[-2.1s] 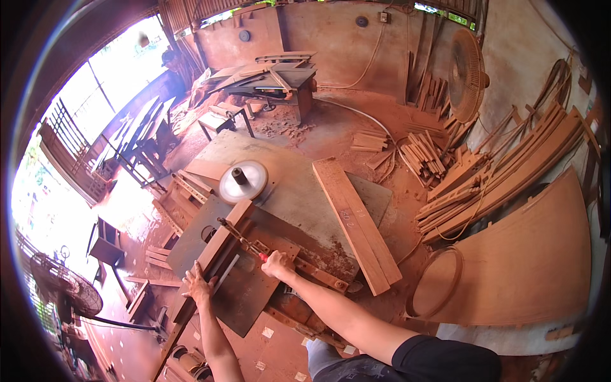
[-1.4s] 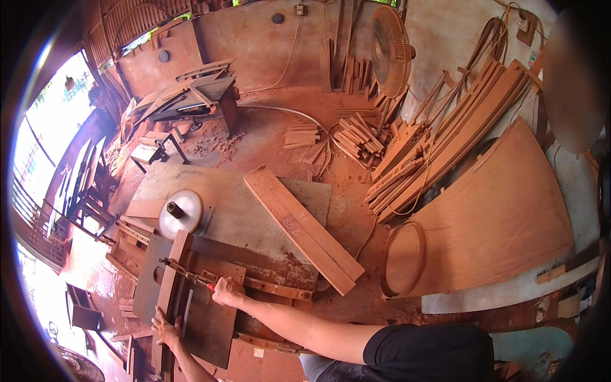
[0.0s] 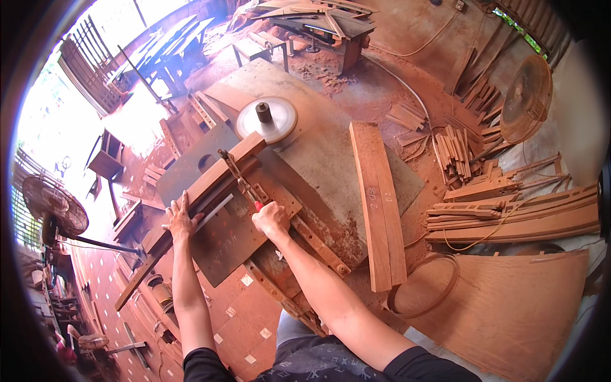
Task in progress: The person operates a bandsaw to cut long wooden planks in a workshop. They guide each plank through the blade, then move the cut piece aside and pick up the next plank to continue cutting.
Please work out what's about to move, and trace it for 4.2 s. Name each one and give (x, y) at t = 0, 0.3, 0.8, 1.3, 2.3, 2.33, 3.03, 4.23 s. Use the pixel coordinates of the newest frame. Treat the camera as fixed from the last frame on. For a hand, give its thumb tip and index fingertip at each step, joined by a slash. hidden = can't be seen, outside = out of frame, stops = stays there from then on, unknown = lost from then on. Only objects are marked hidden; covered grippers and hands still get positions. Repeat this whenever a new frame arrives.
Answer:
long wooden plank: (204, 183) (212, 176) (204, 188) (217, 211) (200, 189) (201, 189) (207, 176) (199, 175)
sliding metal saw table with fence: (221, 208) (228, 202) (221, 215) (241, 241) (218, 215) (218, 215) (224, 203) (216, 201)
red-handled toggle clamp: (247, 188) (256, 183) (250, 195) (270, 221) (246, 192) (246, 192) (253, 180) (243, 178)
left hand: (202, 217)/(185, 191) (204, 213)/(188, 187) (200, 222)/(184, 196) (218, 245)/(201, 217) (201, 219)/(185, 194) (201, 219)/(184, 195) (205, 208)/(190, 181) (199, 205)/(183, 180)
right hand: (257, 209)/(266, 219) (258, 207)/(266, 217) (261, 216)/(268, 222) (279, 233)/(290, 239) (259, 216)/(265, 221) (259, 216)/(265, 221) (261, 204)/(268, 212) (253, 192)/(262, 209)

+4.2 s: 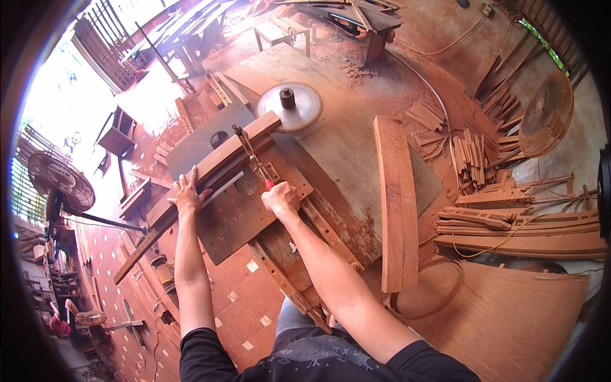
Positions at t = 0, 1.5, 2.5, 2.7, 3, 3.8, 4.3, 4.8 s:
long wooden plank: (212, 161) (229, 207) (186, 340) (203, 361) (232, 374) outside outside outside
sliding metal saw table with fence: (229, 189) (259, 230) (251, 229) stops
red-handled toggle clamp: (259, 167) (300, 221) (301, 234) stops
left hand: (210, 192)/(195, 166) (218, 234)/(201, 229) outside/(185, 371) outside outside outside outside outside
right hand: (268, 182)/(275, 200) (318, 240)/(321, 242) outside/(245, 371) outside/(247, 381) outside outside outside outside

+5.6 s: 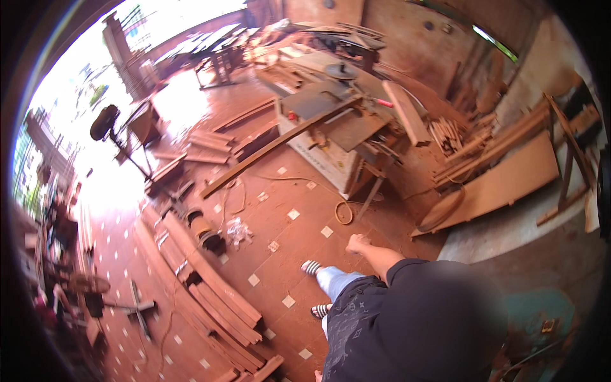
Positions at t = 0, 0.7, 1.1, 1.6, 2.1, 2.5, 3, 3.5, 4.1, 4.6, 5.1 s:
long wooden plank marked CD2: (404, 113) (404, 107) (405, 104) (425, 107) (428, 88) (394, 67) (374, 74) (351, 80) (302, 70) (295, 86) (322, 101)
left hand: (314, 352)/(320, 355) (329, 285)/(333, 290) (330, 263)/(329, 269) (353, 197)/(352, 207) (421, 105)/(426, 116) (394, 69)/(398, 80) (369, 84)/(364, 96) (338, 94)/(336, 103) (275, 58)/(290, 59) (293, 91)/(287, 97) (317, 112)/(305, 108)
right hand: (351, 248)/(356, 243) (408, 150)/(417, 136) (406, 142)/(414, 137) (424, 150)/(424, 149) (436, 162)/(440, 151) (425, 181)/(426, 174) (395, 87)/(392, 68) (404, 56)/(406, 48) (345, 119)/(343, 110) (380, 109)/(382, 103) (381, 107)/(382, 109)

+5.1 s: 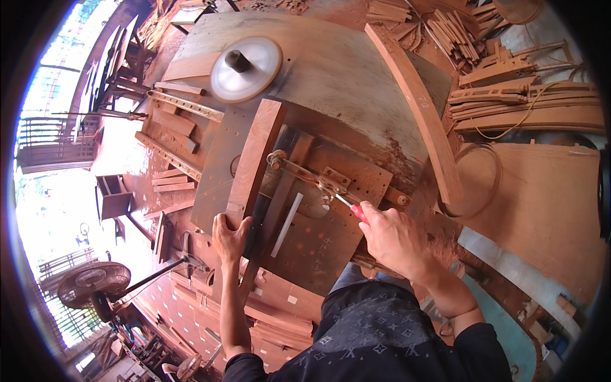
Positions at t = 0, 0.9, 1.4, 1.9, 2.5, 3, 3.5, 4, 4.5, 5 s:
long wooden plank marked CD2: (243, 196) (259, 192) (259, 193) (260, 193) (259, 201) (257, 209) (258, 206) (260, 207) (251, 207) (240, 203)
sliding metal saw table with fence: (289, 210) (289, 210) (289, 210) (289, 210) (289, 210) (289, 210) (289, 210) (289, 210) (281, 209) (270, 204)
red-handled toggle clamp: (327, 185) (328, 188) (327, 188) (328, 189) (330, 189) (290, 156) (308, 168) (333, 169) (320, 164) (306, 155)
left hand: (249, 218)/(229, 223) (262, 220)/(242, 206) (260, 224)/(241, 210) (262, 224)/(242, 211) (272, 212)/(248, 203) (285, 156)/(282, 146) (296, 172)/(251, 151) (294, 193)/(257, 172) (276, 226)/(232, 213) (265, 214)/(223, 205)
right hand: (363, 225)/(367, 208) (357, 227)/(362, 212) (356, 231)/(361, 215) (357, 230)/(362, 216) (362, 220)/(368, 199) (282, 164)/(288, 150) (303, 181)/(315, 139) (365, 199)/(370, 195) (357, 191)/(361, 190) (344, 180)/(349, 179)

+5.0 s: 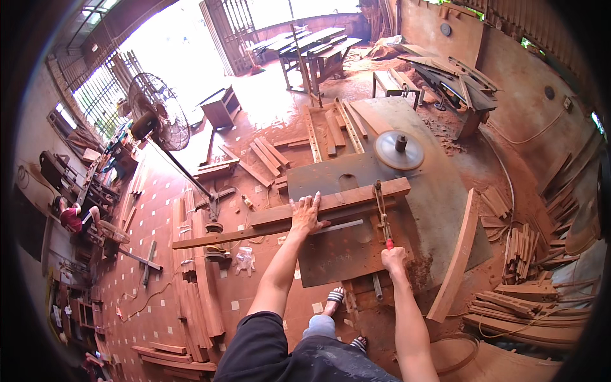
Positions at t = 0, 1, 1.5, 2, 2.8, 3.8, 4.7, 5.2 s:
long wooden plank marked CD2: (327, 203) (327, 194) (327, 190) (328, 189) (327, 190) (326, 187) (337, 200) (337, 200)
sliding metal saw table with fence: (340, 222) (342, 209) (342, 208) (343, 208) (341, 209) (342, 210) (343, 228) (343, 227)
red-handled toggle clamp: (385, 221) (381, 210) (378, 208) (381, 208) (381, 203) (377, 207) (387, 234) (388, 233)
right hand: (388, 252)/(389, 257) (381, 238)/(384, 242) (380, 236)/(382, 240) (382, 235)/(385, 239) (386, 232)/(386, 237) (378, 234)/(381, 239) (383, 269)/(392, 266) (374, 303)/(378, 305)

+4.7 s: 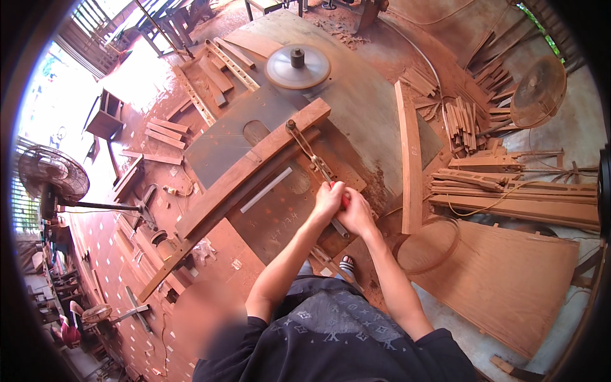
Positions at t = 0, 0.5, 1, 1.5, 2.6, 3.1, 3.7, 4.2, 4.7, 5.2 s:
long wooden plank marked CD2: (248, 163) (248, 163) (248, 163) (248, 163) (248, 163) (248, 163) (248, 163) (248, 163) (253, 157) (237, 140)
adjustable wrench: (339, 227) (341, 232) (369, 207) (312, 134) (301, 142) (279, 147) (372, 229) (338, 231) stops
sliding metal saw table with fence: (270, 186) (269, 186) (269, 186) (269, 186) (269, 186) (269, 186) (269, 186) (269, 186) (275, 178) (259, 166)
red-handled toggle clamp: (320, 167) (321, 165) (320, 168) (324, 169) (318, 165) (329, 172) (326, 171) (315, 167) (309, 163) (293, 145)
left hand: (339, 183)/(336, 190) (343, 184)/(338, 187) (343, 185)/(338, 191) (346, 186)/(340, 192) (351, 190)/(346, 186) (349, 188)/(343, 195) (348, 185)/(341, 191) (337, 177)/(335, 187) (264, 179)/(235, 160) (240, 168)/(213, 145)
right hand: (334, 207)/(341, 198) (343, 242)/(347, 242) (376, 218)/(381, 230) (323, 140)/(331, 150) (304, 153)/(304, 165) (281, 154)/(274, 160) (375, 237)/(370, 251) (340, 222)/(349, 212) (321, 188)/(325, 193) (306, 172)/(311, 175)

